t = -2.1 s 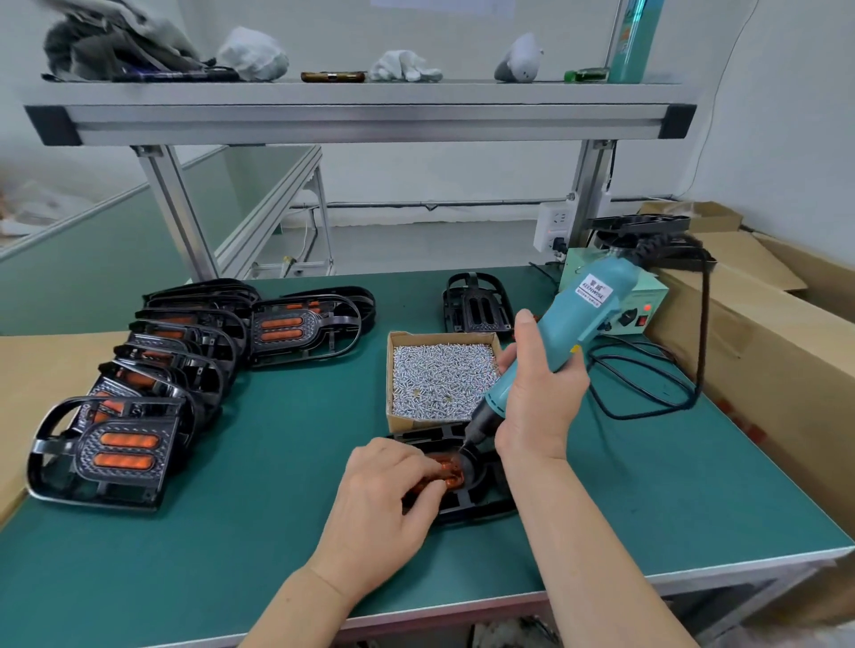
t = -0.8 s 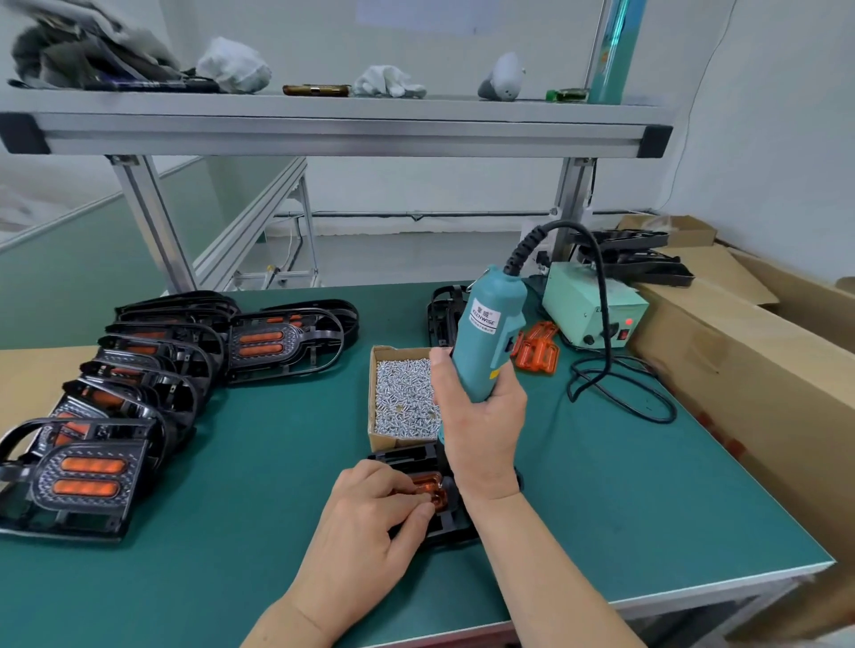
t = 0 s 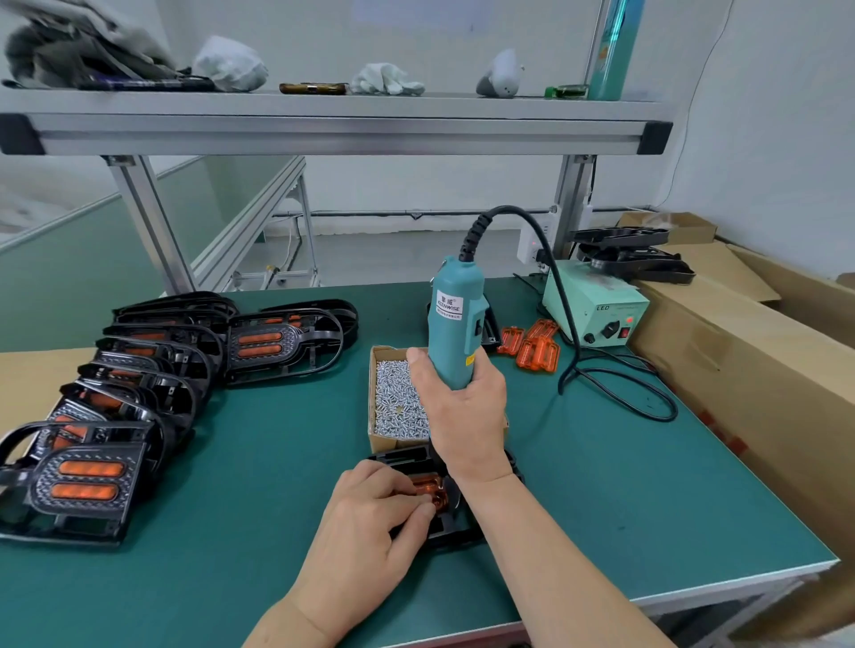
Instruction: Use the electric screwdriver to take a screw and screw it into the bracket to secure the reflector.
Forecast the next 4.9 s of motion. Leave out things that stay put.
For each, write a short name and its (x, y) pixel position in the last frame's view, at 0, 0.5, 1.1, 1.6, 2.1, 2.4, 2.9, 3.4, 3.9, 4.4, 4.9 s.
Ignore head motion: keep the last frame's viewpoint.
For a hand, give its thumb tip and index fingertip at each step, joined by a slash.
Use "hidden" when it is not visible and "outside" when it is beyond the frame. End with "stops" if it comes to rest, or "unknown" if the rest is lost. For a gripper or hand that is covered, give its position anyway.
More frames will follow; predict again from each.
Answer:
teal electric screwdriver: (453, 354) (486, 334) (493, 383) (490, 383) (496, 382) (494, 380) (503, 394) (503, 394) (507, 398) (506, 394) (492, 365)
small silver screw: hidden hidden hidden hidden (398, 416) (403, 459) (401, 466) (403, 468) (402, 473) (394, 482) hidden
left hand: (430, 497)/(432, 511) (428, 496)/(434, 510) (403, 415)/(404, 406) (413, 398)/(412, 406) (392, 419)/(395, 416) (402, 464)/(396, 455) (399, 477)/(397, 468) (404, 476)/(403, 472) (396, 479)/(405, 421) (401, 490)/(396, 418) (426, 536)/(369, 417)
right hand: (411, 350)/(427, 365) (441, 316)/(453, 327) (486, 346)/(480, 359) (481, 350)/(476, 362) (487, 343)/(480, 361) (484, 336)/(482, 353) (495, 351)/(493, 365) (495, 354)/(494, 369) (493, 362)/(496, 375) (492, 359)/(494, 371) (463, 341)/(471, 356)

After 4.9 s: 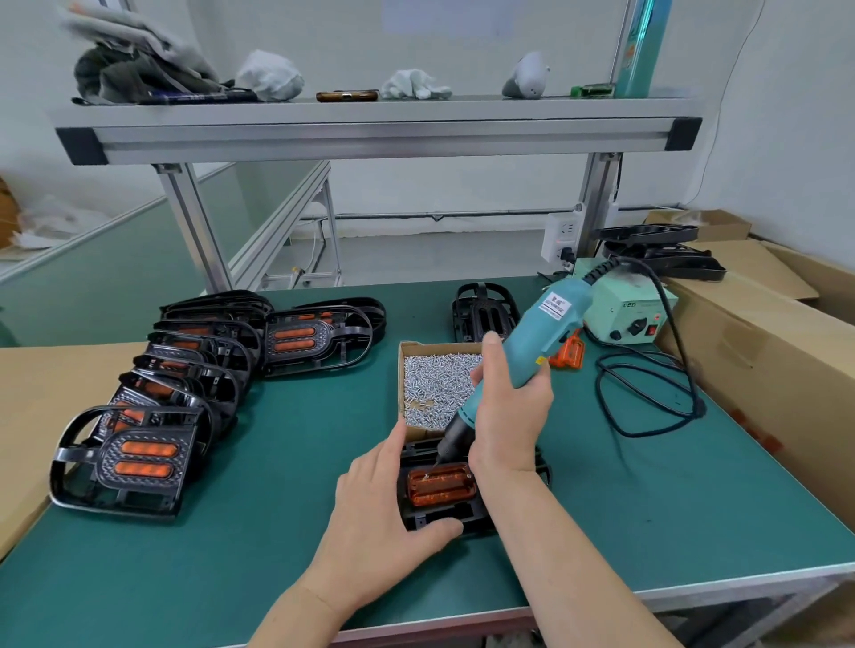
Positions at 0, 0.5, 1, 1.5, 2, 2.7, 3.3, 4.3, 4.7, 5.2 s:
teal electric screwdriver: (518, 358) (477, 349) (434, 343) (422, 345) (430, 345) (445, 346) (485, 331) (473, 356) stops
left hand: (455, 519)/(400, 407) (454, 519)/(382, 406) (458, 517)/(385, 404) (461, 516)/(396, 406) (462, 516)/(393, 404) (459, 519)/(383, 405) (454, 517)/(380, 405) (460, 526)/(410, 419) (458, 526)/(411, 414) (460, 534)/(420, 435)
right hand: (490, 334)/(498, 349) (440, 337)/(449, 346) (396, 340)/(409, 345) (383, 352)/(398, 353) (390, 350)/(403, 351) (405, 344)/(416, 355) (488, 291)/(475, 311) (470, 353)/(471, 353) (513, 362)/(505, 352) (529, 412)/(512, 408)

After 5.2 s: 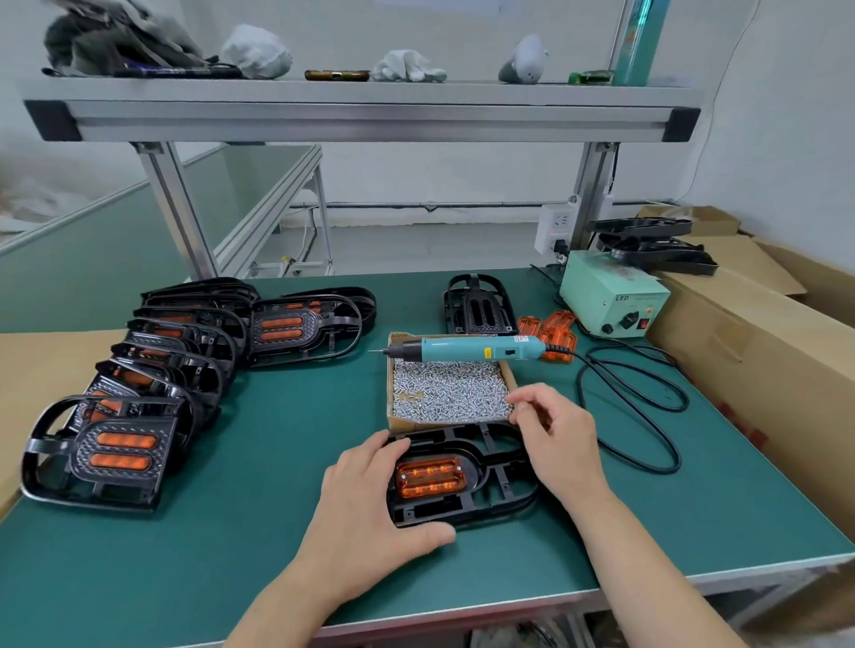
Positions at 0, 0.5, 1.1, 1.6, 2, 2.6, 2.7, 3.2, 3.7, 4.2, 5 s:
black bracket with orange reflector: (464, 474) (460, 461) (437, 409) (437, 412) (453, 385) (446, 378) (442, 375) (361, 338) (307, 329) (306, 345) (306, 351)
left hand: (450, 531)/(411, 429) (430, 492)/(416, 443) (373, 399)/(361, 448) (368, 411)/(379, 426) (372, 413)/(374, 444) (422, 411)/(415, 433) (419, 412)/(411, 431) (340, 375)/(348, 382) (295, 357)/(296, 362) (301, 371)/(296, 374) (325, 383)/(315, 378)
right hand: (522, 406)/(505, 402) (525, 406)/(509, 405) (523, 415)/(498, 409) (505, 408)/(494, 397) (518, 399)/(507, 394) (512, 395)/(503, 387) (507, 397)/(499, 388) (494, 409)/(489, 396) (481, 419)/(475, 415) stops

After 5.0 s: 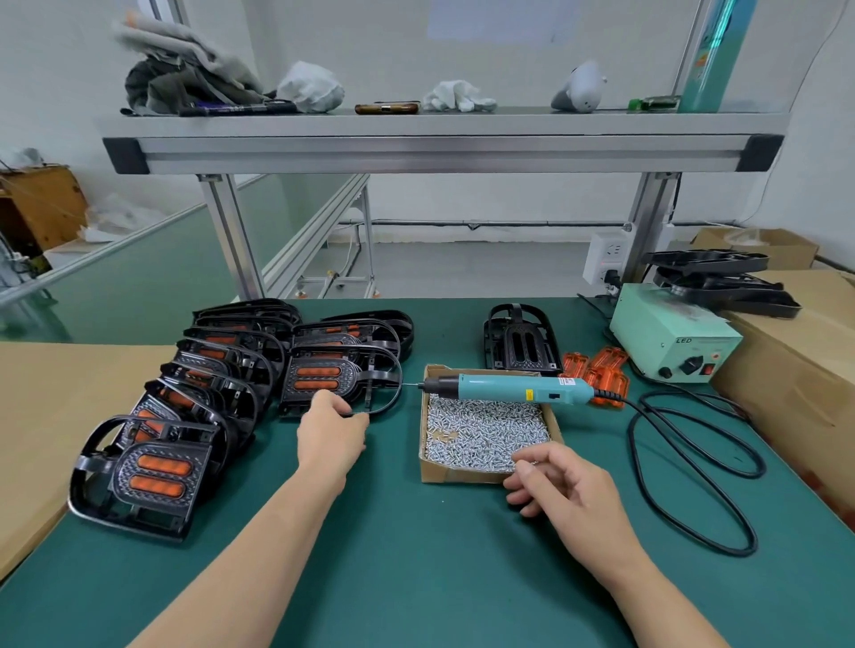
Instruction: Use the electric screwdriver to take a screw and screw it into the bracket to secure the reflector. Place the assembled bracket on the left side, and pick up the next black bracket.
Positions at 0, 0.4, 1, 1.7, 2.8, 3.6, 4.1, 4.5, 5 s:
black plastic bracket: (521, 337) (521, 337) (521, 337) (521, 337) (523, 338) (521, 337) (520, 315) (483, 333) (444, 416)
left hand: (356, 412)/(347, 407) (352, 416)/(343, 391) (373, 450)/(365, 431) (405, 476)/(418, 463) (425, 452)/(418, 474) (424, 461)/(414, 478) (424, 457)/(413, 475) (425, 455)/(402, 426) (435, 470)/(433, 406)
right hand: (520, 469)/(512, 466) (519, 467)/(512, 466) (516, 465)/(512, 466) (552, 431)/(543, 434) (569, 365)/(567, 376) (567, 345)/(567, 362) (570, 329)/(562, 329) (536, 367)/(535, 365) (511, 438)/(507, 441)

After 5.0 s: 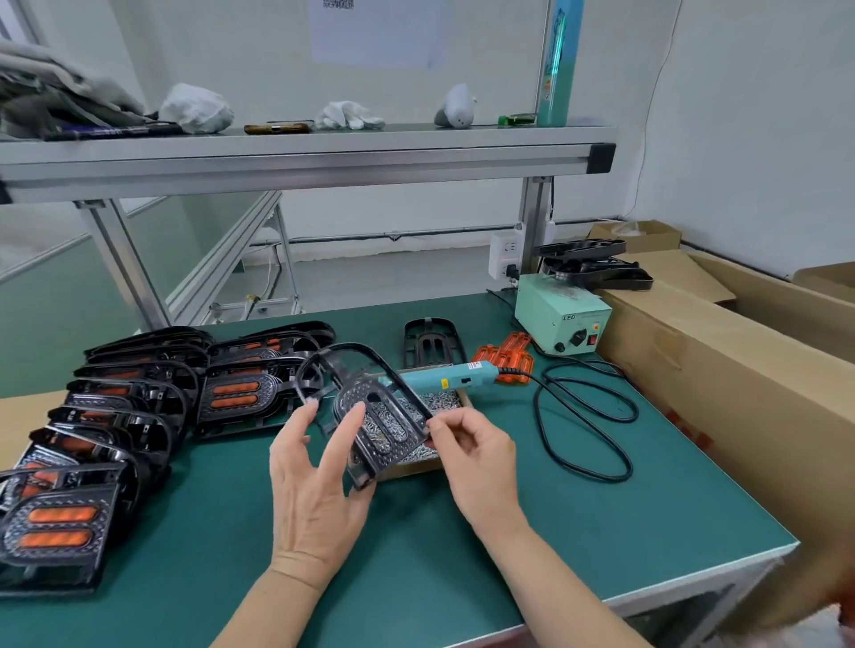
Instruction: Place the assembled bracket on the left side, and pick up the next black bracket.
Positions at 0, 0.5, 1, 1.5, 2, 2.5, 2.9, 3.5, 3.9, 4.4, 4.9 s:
black plastic bracket: (366, 412) (354, 418) (375, 413) (390, 480) (392, 481) (412, 515) (425, 514) (434, 527) (432, 522) (432, 522) (415, 532)
orange reflector: hidden hidden hidden hidden hidden hidden (512, 359) (512, 345) (509, 345) (501, 322) (422, 363)
left hand: (365, 465)/(353, 402) (344, 457)/(339, 410) (355, 429)/(362, 416) (298, 430)/(333, 418) (319, 440)/(329, 443) (341, 463)/(340, 481) (356, 475)/(353, 494) (370, 500)/(369, 503) (360, 505)/(356, 481) (351, 499)/(355, 483) (352, 491)/(354, 480)
right hand: (431, 422)/(426, 424) (434, 428)/(426, 409) (445, 425)/(452, 387) (466, 417)/(445, 406) (468, 417)/(447, 424) (471, 417)/(464, 431) (497, 396)/(488, 402) (490, 343)/(501, 366) (508, 353)/(509, 369) (509, 323)/(507, 355) (434, 371)/(440, 409)

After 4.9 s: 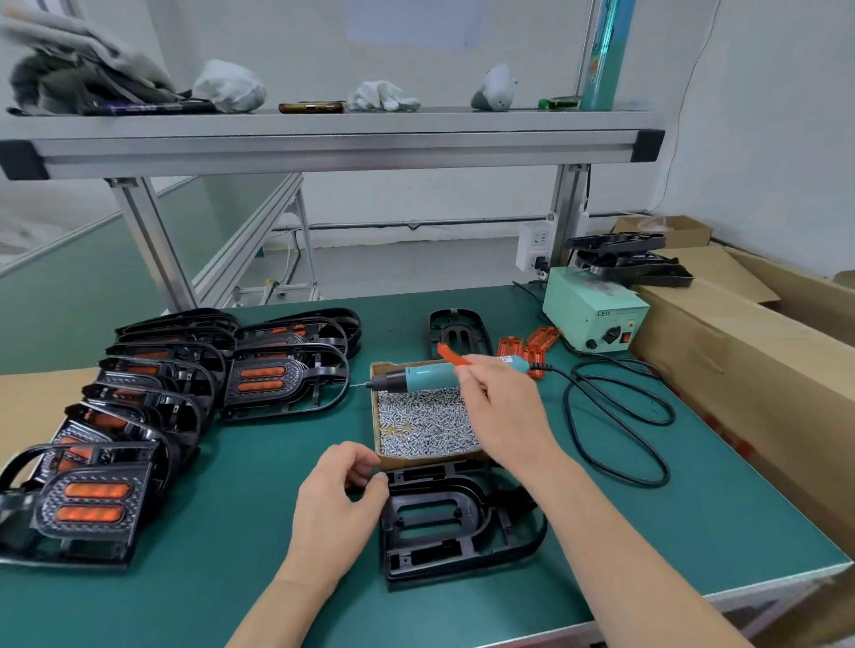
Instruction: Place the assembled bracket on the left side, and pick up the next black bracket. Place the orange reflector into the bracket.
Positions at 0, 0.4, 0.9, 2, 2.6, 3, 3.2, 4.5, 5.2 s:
orange reflector: (453, 355) (411, 410) (379, 457) (395, 457) (402, 463) (411, 474) (420, 481) (434, 520) (438, 520)
left hand: (377, 482)/(381, 471) (380, 462)/(372, 441) (368, 468)/(371, 430) (382, 474)/(378, 437) (390, 481)/(385, 438) (400, 480)/(394, 443) (393, 476)/(396, 450) (408, 506)/(410, 511) (435, 512)/(430, 537)
right hand: (464, 364)/(469, 403) (428, 427)/(415, 436) (402, 493)/(382, 468) (426, 458)/(417, 439) (434, 464)/(422, 448) (443, 464)/(435, 460) (452, 468)/(441, 462) (461, 496)/(452, 499) (450, 388)/(447, 389)

